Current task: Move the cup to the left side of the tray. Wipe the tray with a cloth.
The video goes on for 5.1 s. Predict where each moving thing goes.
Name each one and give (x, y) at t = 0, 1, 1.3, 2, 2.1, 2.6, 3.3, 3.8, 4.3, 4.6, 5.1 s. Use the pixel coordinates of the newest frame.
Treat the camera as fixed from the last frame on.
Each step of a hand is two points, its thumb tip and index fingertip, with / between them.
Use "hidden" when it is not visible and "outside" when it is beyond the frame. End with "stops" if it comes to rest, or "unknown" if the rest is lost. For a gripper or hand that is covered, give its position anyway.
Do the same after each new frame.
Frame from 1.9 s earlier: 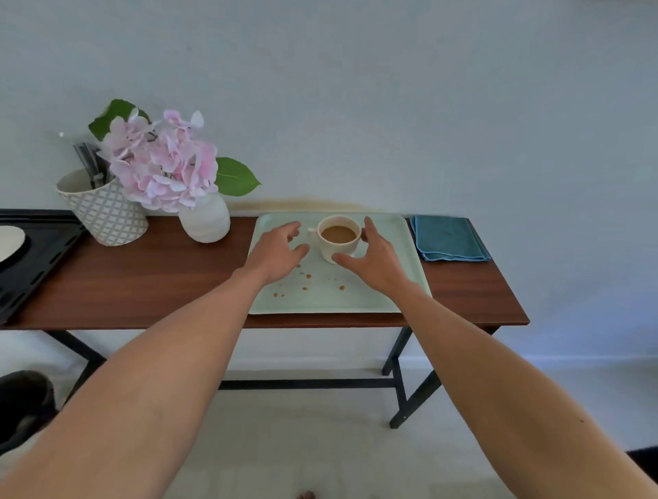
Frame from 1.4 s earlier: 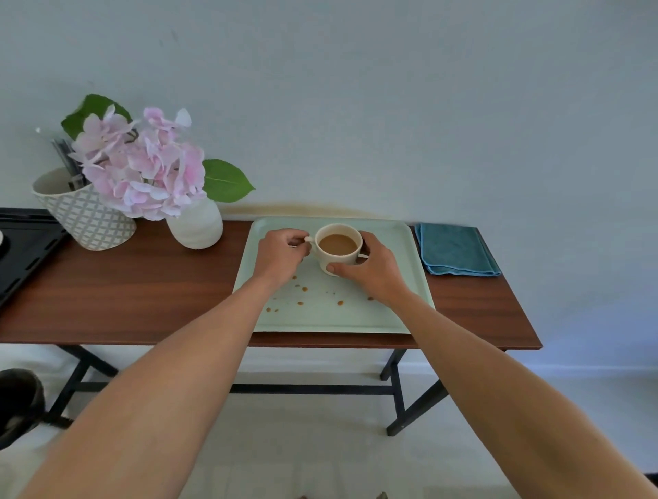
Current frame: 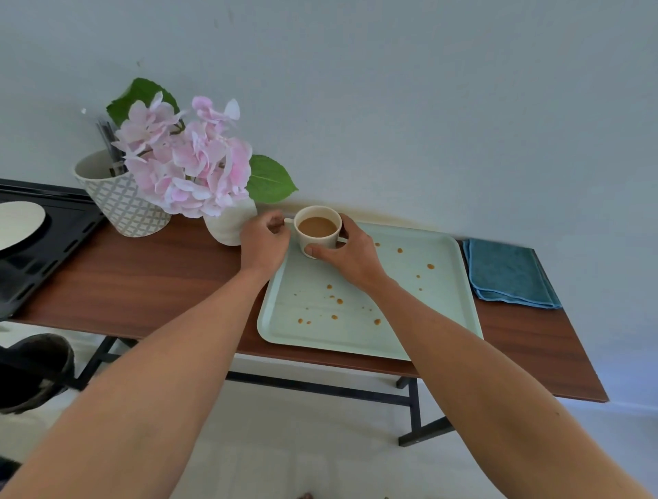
folded teal cloth: (509, 273) (509, 273) (509, 273) (512, 276) (517, 274) (516, 224) (417, 259) (416, 271) (414, 274) (413, 274) (392, 272)
left hand: (283, 228)/(284, 215) (477, 253)/(463, 217) (492, 257)/(478, 232) (480, 252)/(480, 244) (486, 245)/(485, 244) (478, 198)/(474, 195) (384, 213)/(384, 213) (388, 236)/(388, 232) (304, 267)/(297, 273) (279, 266)/(286, 245) (276, 265)/(285, 243)
right hand: (308, 247)/(327, 223) (542, 259)/(549, 241) (546, 264)/(541, 257) (541, 263)/(536, 252) (549, 261)/(543, 249) (548, 207)/(550, 201) (456, 230)/(462, 232) (450, 252)/(453, 245) (386, 262)/(414, 249) (379, 262)/(417, 247) (374, 275)/(371, 249)

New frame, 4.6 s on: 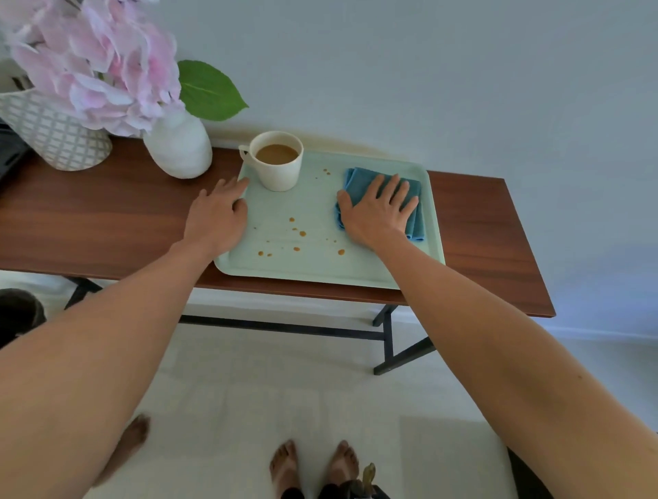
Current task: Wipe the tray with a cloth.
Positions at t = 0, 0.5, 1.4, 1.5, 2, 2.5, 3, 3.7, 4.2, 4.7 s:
folded teal cloth: (380, 205) (359, 203) (360, 186) (343, 191) (348, 197) (335, 210) (310, 222) (284, 254) (297, 231) (363, 211)
right hand: (345, 193)/(385, 178) (339, 206)/(337, 180) (339, 191)/(334, 167) (324, 199)/(315, 175) (327, 205)/(319, 180) (319, 219)/(304, 195) (295, 231)/(275, 209) (274, 266)/(243, 255) (283, 244)/(259, 229) (341, 216)/(334, 191)

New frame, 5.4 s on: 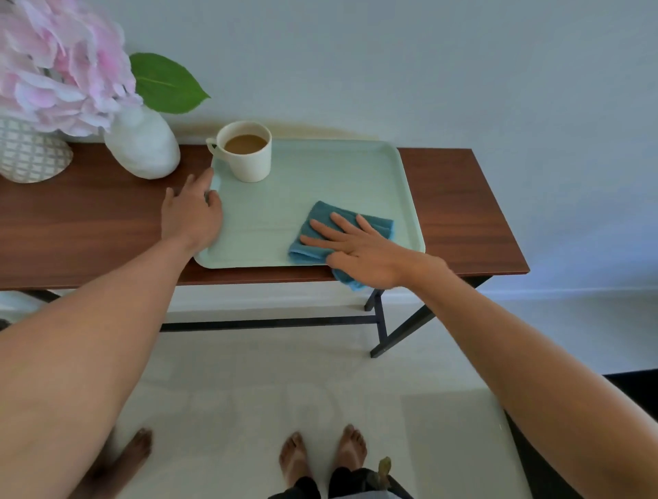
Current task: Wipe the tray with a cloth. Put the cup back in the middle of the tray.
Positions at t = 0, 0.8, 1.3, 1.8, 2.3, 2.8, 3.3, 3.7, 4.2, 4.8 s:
folded teal cloth: (340, 240) (357, 232) (344, 164) (300, 234) (385, 203) (452, 166) (469, 180) (455, 181) stops
left hand: (207, 193)/(208, 168) (207, 193)/(208, 168) (207, 192)/(208, 168) (196, 181)/(198, 177) (362, 144)/(358, 160) (428, 111)/(419, 122) (435, 146)/(428, 153) (419, 155)/(413, 157) (395, 154)/(377, 131) (262, 169)/(242, 141)
right hand: (330, 252)/(304, 234) (337, 238)/(335, 207) (316, 169)/(331, 147) (298, 215)/(301, 233) (390, 152)/(369, 178) (479, 150)/(463, 140) (491, 161)/(487, 156) (477, 164)/(486, 167) (469, 151)/(473, 128) (364, 168)/(379, 134)

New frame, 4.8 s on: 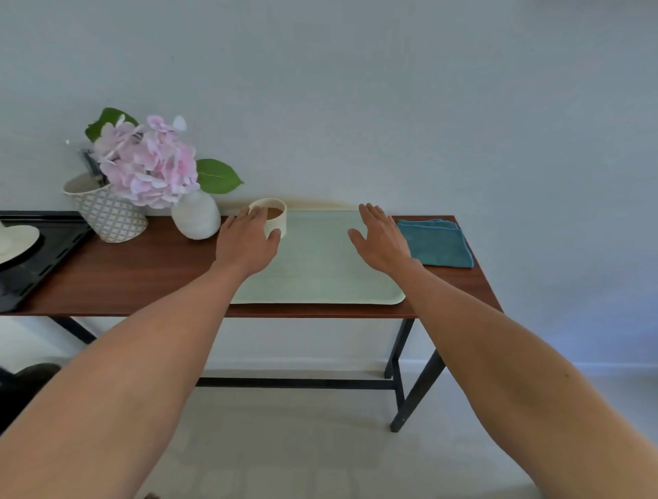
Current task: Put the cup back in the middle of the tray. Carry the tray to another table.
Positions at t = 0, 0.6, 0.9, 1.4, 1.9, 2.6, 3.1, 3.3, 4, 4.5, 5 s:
cream cup of coffee: (270, 216) (270, 216) (268, 218) (274, 218) (307, 225) (316, 235) (316, 235) (316, 235) (316, 235) (320, 224) (392, 227)
pale green tray: (317, 255) (317, 255) (317, 255) (317, 255) (317, 255) (317, 255) (317, 255) (314, 255) (313, 255) (315, 245) (379, 250)
left hand: (274, 229)/(262, 211) (234, 220)/(234, 213) (239, 215)/(241, 210) (241, 215)/(248, 210) (272, 223)/(280, 220) (283, 234)/(286, 225) (253, 251)/(246, 234) (245, 259)/(238, 243) (243, 258)/(237, 252) (245, 247)/(236, 240) (308, 238)/(297, 219)
right hand: (352, 228)/(364, 204) (277, 231)/(297, 202) (267, 235)/(278, 211) (275, 236)/(285, 208) (305, 243)/(316, 214) (316, 254)/(331, 223) (364, 249)/(382, 229) (376, 259)/(394, 245) (368, 259)/(394, 247) (370, 253)/(403, 237) (447, 276)/(490, 263)

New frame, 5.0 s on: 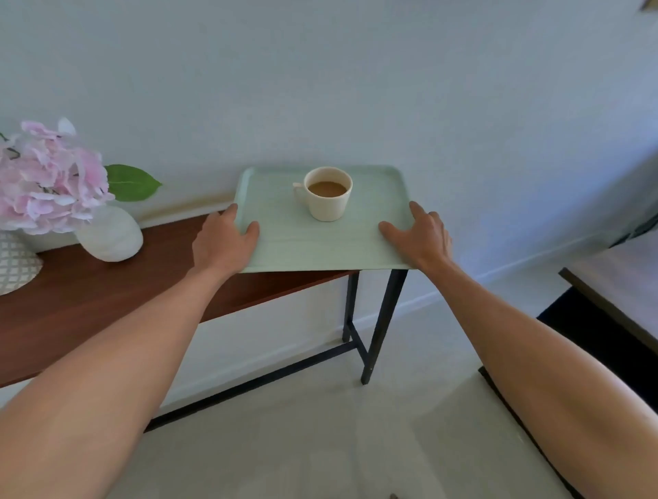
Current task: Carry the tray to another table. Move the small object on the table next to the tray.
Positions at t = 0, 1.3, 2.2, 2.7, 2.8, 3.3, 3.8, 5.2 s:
cream cup of coffee: (328, 193) outside outside outside stops
pale green tray: (323, 217) outside outside outside outside outside outside outside
left hand: (254, 222)/(235, 208) outside outside outside outside outside outside outside
right hand: (386, 222)/(413, 204) outside outside outside outside outside outside outside

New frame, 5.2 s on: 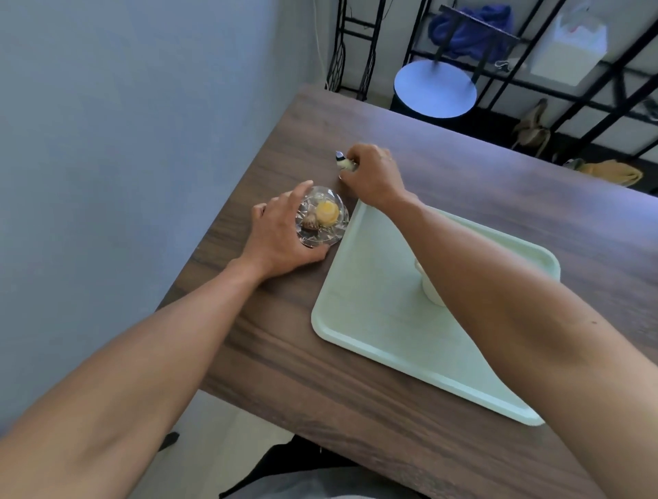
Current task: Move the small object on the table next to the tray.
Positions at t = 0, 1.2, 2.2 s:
glass dish with yellow ornament: (321, 216) (364, 155) (359, 141)
small white figurine: (347, 164) (423, 170) (415, 155)
left hand: (329, 247)/(310, 183) (369, 181)/(357, 123) (363, 165)/(352, 110)
right hand: (350, 171)/(350, 170) (418, 173)/(423, 175) (412, 156)/(421, 153)

